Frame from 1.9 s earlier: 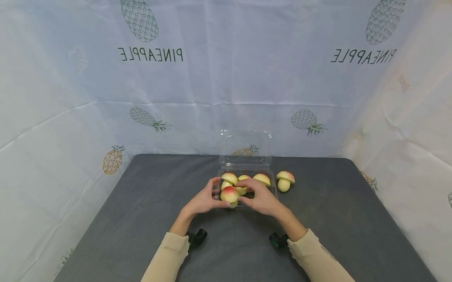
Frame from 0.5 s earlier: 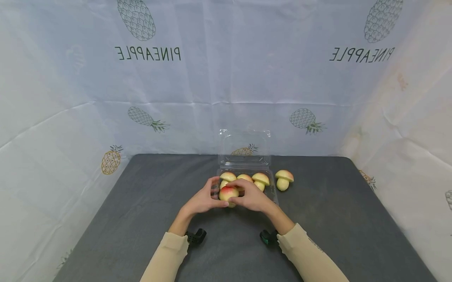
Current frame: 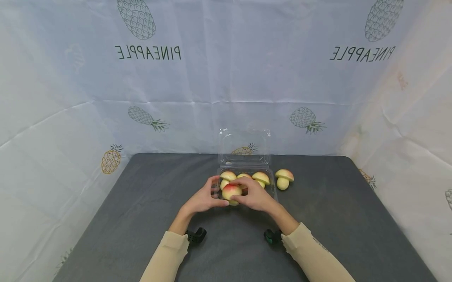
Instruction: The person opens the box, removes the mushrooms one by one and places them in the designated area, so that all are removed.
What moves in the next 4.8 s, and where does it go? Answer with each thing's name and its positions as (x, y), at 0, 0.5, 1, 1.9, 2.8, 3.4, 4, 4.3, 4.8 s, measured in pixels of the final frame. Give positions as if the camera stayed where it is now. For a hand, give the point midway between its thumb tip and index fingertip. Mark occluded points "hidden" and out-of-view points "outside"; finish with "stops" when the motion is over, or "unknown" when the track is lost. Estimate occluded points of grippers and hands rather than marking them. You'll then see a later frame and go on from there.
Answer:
yellow mushroom with reddish cap: (232, 193) (235, 193) (241, 191) (255, 185) (272, 183) (284, 180) (295, 177) (297, 177) (300, 178)
right hand: (229, 193) (232, 191) (239, 189) (254, 183) (274, 181) (288, 178) (299, 174) (302, 174) (305, 173)

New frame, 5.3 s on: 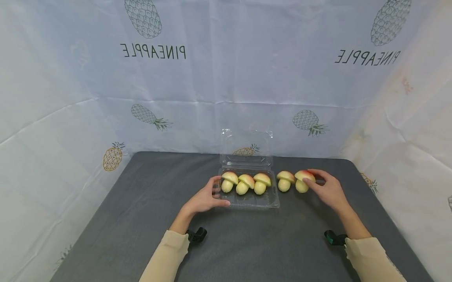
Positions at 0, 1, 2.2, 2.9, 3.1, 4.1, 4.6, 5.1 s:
right hand: (309, 176) (307, 177) (305, 178) (302, 176) (300, 176) (288, 180) (280, 181) (272, 184)

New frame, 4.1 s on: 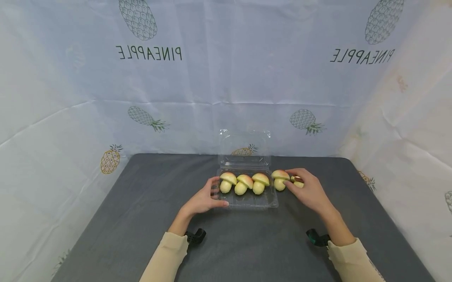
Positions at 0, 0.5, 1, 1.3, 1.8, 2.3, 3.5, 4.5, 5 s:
yellow mushroom with reddish cap: (260, 183) (260, 183) (260, 183) (260, 183) (260, 183) (259, 183) (260, 184) (265, 180) (270, 181)
right hand: (286, 179) (278, 181) (270, 184) (267, 183) (264, 179) (261, 179) (259, 179) (267, 175) (273, 176)

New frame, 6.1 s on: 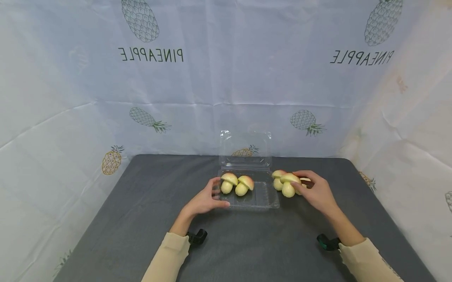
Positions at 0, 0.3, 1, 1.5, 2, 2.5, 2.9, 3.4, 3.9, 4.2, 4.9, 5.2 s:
yellow mushroom with reddish cap: (289, 184) (293, 185) (307, 181) (314, 179) (319, 180) (317, 184) stops
right hand: (295, 180) (299, 181) (314, 178) (323, 176) (327, 176) (324, 179) (321, 181) (321, 180) (321, 177) (317, 176) (302, 177) (293, 178)

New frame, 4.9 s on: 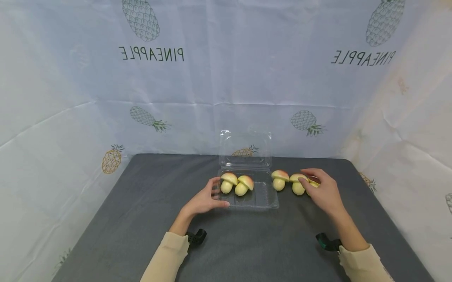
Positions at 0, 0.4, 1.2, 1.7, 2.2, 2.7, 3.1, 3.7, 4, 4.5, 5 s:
right hand: (302, 177) (293, 178) (269, 179) (262, 177) (254, 178) (249, 178) (246, 178) (243, 179) (243, 179) (247, 178) (249, 178)

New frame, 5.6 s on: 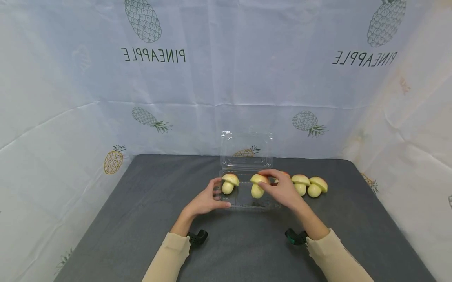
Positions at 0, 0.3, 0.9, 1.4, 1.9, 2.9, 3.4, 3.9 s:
yellow mushroom with reddish cap: (258, 186) (264, 186) (275, 187) (282, 188) (287, 190) (290, 199) stops
right hand: (259, 179) (265, 180) (276, 181) (283, 182) (288, 184) (289, 194) stops

